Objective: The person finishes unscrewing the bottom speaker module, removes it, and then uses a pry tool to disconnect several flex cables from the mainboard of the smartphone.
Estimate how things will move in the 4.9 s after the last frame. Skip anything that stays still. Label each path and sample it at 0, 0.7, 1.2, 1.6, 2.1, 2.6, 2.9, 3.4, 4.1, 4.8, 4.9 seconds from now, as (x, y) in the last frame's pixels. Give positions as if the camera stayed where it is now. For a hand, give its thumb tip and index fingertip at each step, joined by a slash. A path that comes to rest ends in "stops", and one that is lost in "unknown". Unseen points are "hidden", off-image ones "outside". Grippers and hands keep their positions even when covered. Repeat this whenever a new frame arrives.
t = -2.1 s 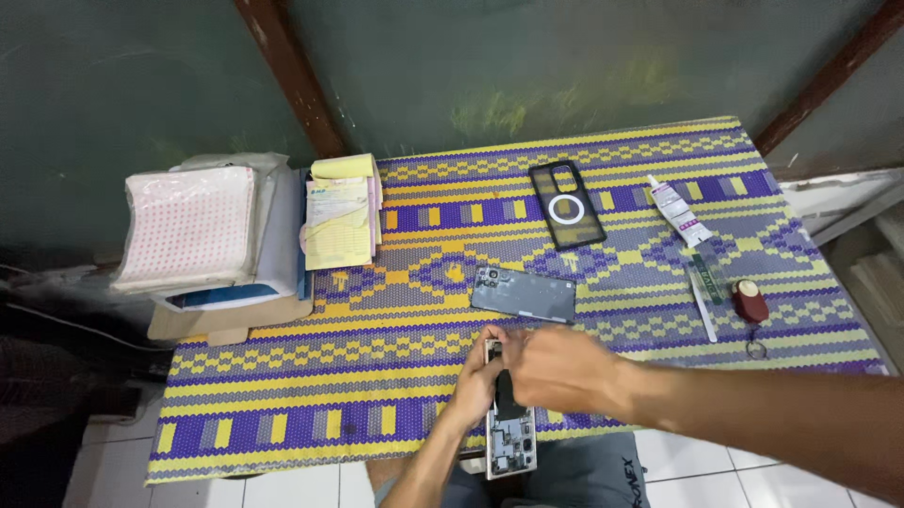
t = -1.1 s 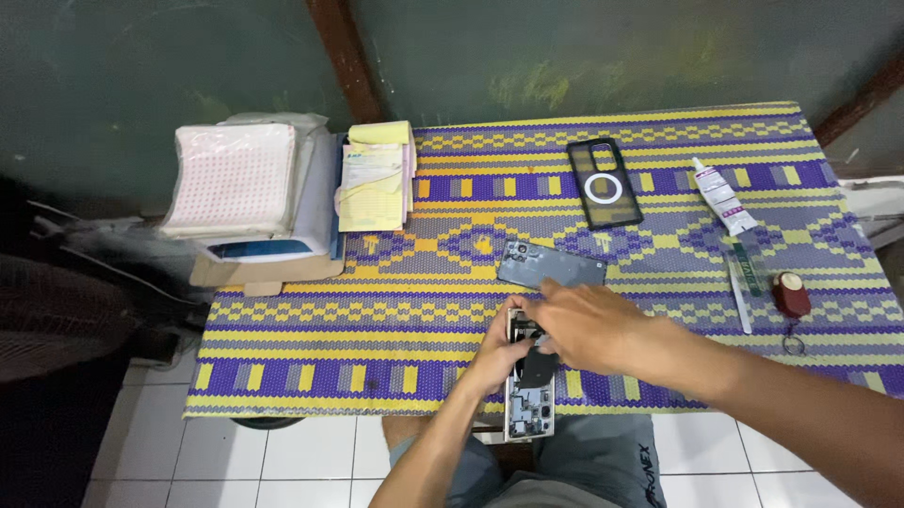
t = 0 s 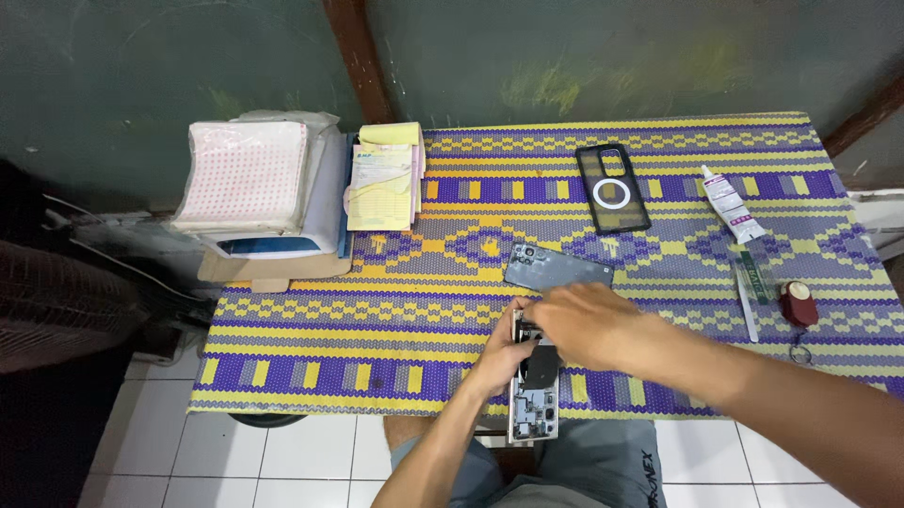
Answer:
opened smartphone with exposed internals: (534, 377) (534, 378) (534, 378) (533, 377) (533, 375) (525, 362) (523, 362) (522, 358) (522, 359) (526, 369) (527, 371)
black precision screwdriver: hidden hidden hidden hidden (625, 324) (651, 276) (585, 266) (584, 359) (588, 359) (622, 315) (623, 313)
left hand: (543, 351)/(543, 315) (536, 347)/(537, 315) (537, 350)/(537, 320) (538, 353)/(538, 315) (538, 354)/(544, 312) (535, 344)/(537, 288) (532, 346)/(538, 290) (524, 334)/(533, 289) (527, 358)/(545, 287) (541, 368)/(541, 285) (535, 374)/(543, 286)
right hand: (552, 332)/(551, 329) (546, 343)/(535, 335) (539, 338)/(515, 325) (533, 342)/(519, 334) (540, 318)/(517, 310) (581, 278)/(574, 285) (573, 273)/(565, 271) (558, 361)/(547, 358) (560, 363)/(554, 360) (557, 332)/(520, 325) (562, 341)/(518, 325)

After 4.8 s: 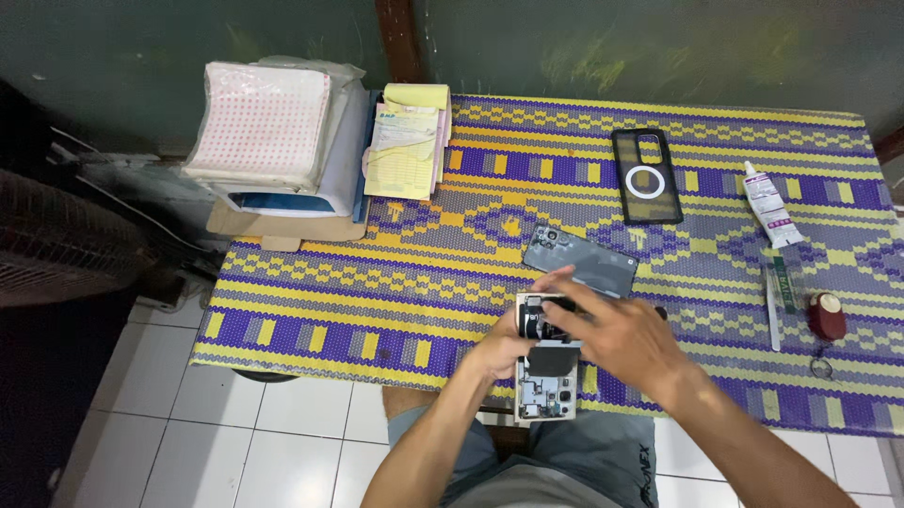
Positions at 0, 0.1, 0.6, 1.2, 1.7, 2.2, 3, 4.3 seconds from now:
black precision screwdriver: (655, 312) (656, 310) (662, 309) (664, 315) (625, 339) (636, 330) (705, 279) (723, 296)
flat silver metal pry tool: (773, 308) (773, 308) (773, 308) (773, 308) (773, 308) (773, 308) (773, 308) (694, 336)
left hand: (564, 358)/(570, 272) (557, 363)/(573, 273) (561, 371)/(569, 266) (568, 377)/(579, 267) (558, 374)/(582, 275) (562, 374)/(588, 277) (532, 340)/(568, 284) (571, 341)/(580, 287)
right hand: (583, 322)/(545, 312) (585, 331)/(542, 311) (572, 331)/(549, 315) (572, 336)/(567, 321) (599, 323)/(580, 317) (595, 317)/(581, 309) (696, 307)/(703, 256) (654, 322)/(643, 301)

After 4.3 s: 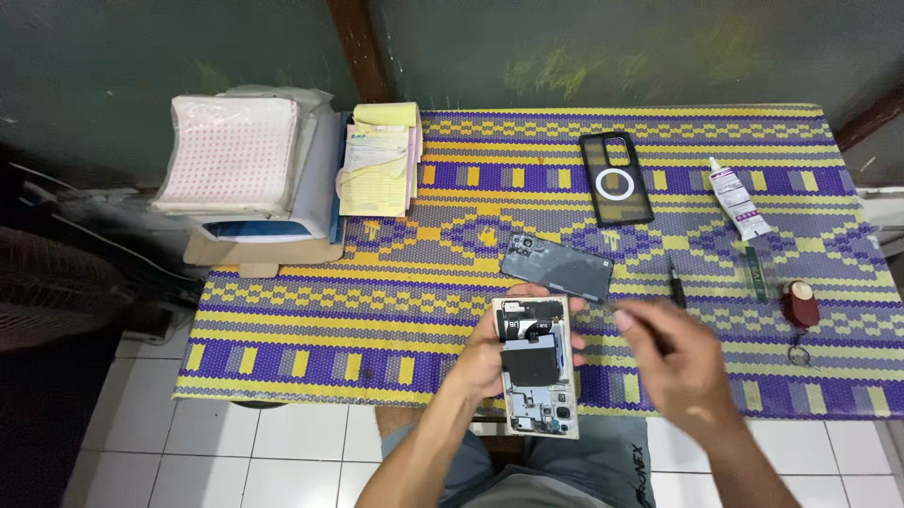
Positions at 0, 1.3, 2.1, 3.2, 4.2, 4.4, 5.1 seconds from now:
opened smartphone with exposed internals: (535, 365) (552, 370) (554, 369) (555, 375) (556, 381) (558, 386) (560, 394)
flat silver metal pry tool: (658, 340) (584, 332) (578, 324) (584, 328) (588, 336) (590, 336) (590, 320)
small black speaker module: (531, 309) (541, 317) (539, 318) (542, 319) (550, 327) (550, 328) (556, 331)
left hand: (541, 353)/(547, 299) (573, 342)/(559, 307) (567, 329)/(552, 306) (569, 331)/(558, 309) (574, 340)/(567, 314) (573, 341)/(566, 316) (578, 348)/(577, 310)
right hand: (622, 328)/(611, 307) (588, 342)/(582, 321) (581, 339)/(579, 318) (587, 336)/(581, 323) (593, 343)/(584, 337) (592, 346)/(588, 338) (604, 339)/(582, 327)

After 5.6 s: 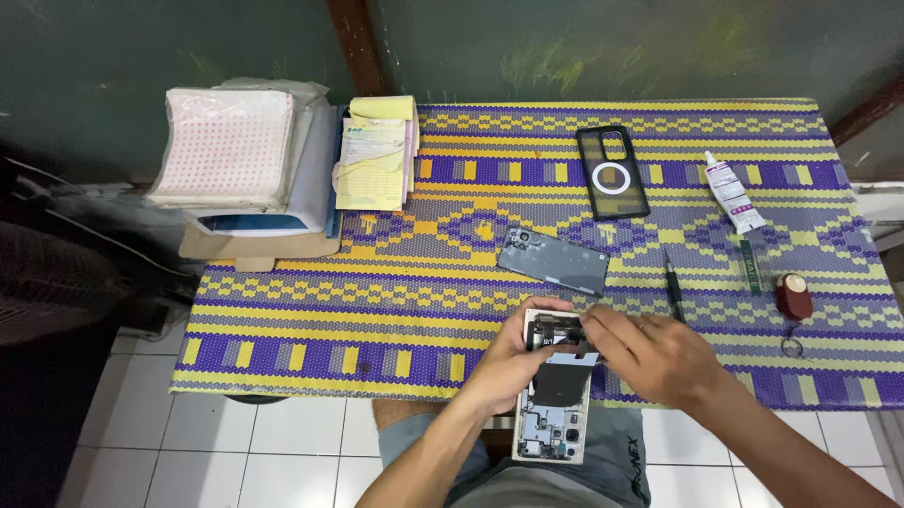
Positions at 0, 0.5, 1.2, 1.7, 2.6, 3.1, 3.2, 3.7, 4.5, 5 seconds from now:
opened smartphone with exposed internals: (555, 385) (552, 386) (553, 386) (550, 383) (551, 382) (550, 383) (550, 380) (548, 376) (541, 366) (542, 364)
flat silver metal pry tool: (589, 308) (590, 319) (594, 316) (598, 326) (603, 401) (631, 344) (632, 350) hidden hidden hidden
small black speaker module: (557, 326) (555, 326) (555, 327) (556, 333) (561, 346) (553, 339) (553, 335) (559, 354) stops
left hand: (561, 351)/(573, 306) (557, 353)/(566, 309) (564, 354)/(567, 312) (578, 358)/(565, 316) (580, 362)/(561, 319) (570, 357)/(562, 317) (568, 356)/(560, 315) (548, 371)/(560, 313) (556, 360)/(560, 318) (559, 354)/(557, 319)
right hand: (600, 345)/(583, 320) (598, 341)/(581, 321) (593, 333)/(587, 316) (598, 337)/(585, 331) (595, 368)/(595, 357) (581, 344)/(582, 313) (581, 347)/(577, 333) (590, 370)/(580, 361) (593, 368)/(583, 356) (607, 355)/(588, 361)

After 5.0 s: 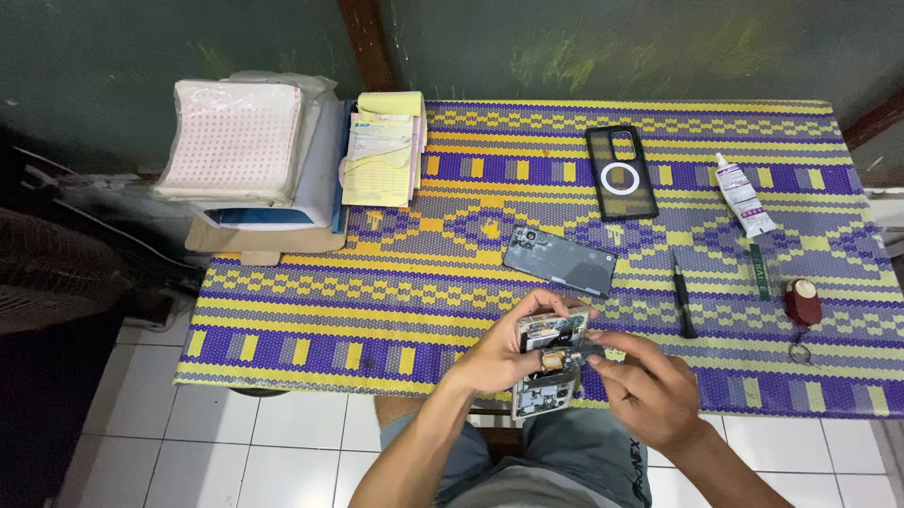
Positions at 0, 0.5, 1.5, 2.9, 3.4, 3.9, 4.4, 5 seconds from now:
opened smartphone with exposed internals: (548, 365) (550, 376) (545, 338) (547, 347) (547, 347) (548, 345) (545, 346) (538, 336)
flat silver metal pry tool: hidden (643, 347) (628, 288) (643, 302) (658, 302) (661, 358) (711, 317) (676, 299)
small black speaker module: (568, 357) (566, 333) (561, 292) (590, 278) (600, 282) (606, 316) (653, 284) (637, 280)
left hand: (566, 356)/(564, 320) (574, 353)/(571, 318) (542, 303)/(544, 255) (550, 310)/(556, 269) (546, 315)/(555, 273) (546, 316)/(554, 273) (547, 311)/(555, 279) (538, 301)/(539, 267)
right hand: (613, 358)/(594, 363) (592, 344)/(593, 334) (581, 294)/(579, 285) (602, 282)/(595, 268) (610, 299)/(608, 287) (616, 340)/(633, 328) (665, 295)/(674, 296) (649, 296)/(653, 297)

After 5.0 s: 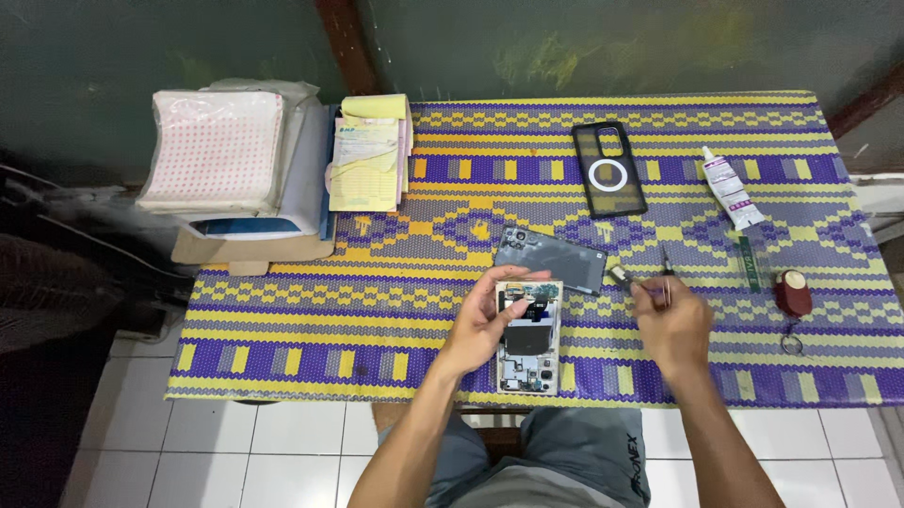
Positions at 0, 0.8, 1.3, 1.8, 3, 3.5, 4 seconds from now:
opened smartphone with exposed internals: (528, 337) (524, 313) (526, 331) (530, 339) stops
flat silver metal pry tool: (667, 294) (610, 360) (624, 315) (611, 311) (603, 374) (602, 316) (593, 315)
left hand: (527, 302)/(527, 268) (534, 310)/(492, 234) (550, 356)/(527, 259) (560, 359)/(538, 265) (548, 351)/(537, 270) (561, 361)/(547, 280) (559, 352)/(553, 283)
right hand: (640, 292)/(644, 293) (579, 343)/(563, 349) (587, 311)/(590, 303) (564, 298)/(562, 286) (579, 325)/(567, 335) (562, 308)/(559, 298) (568, 301)/(564, 299)

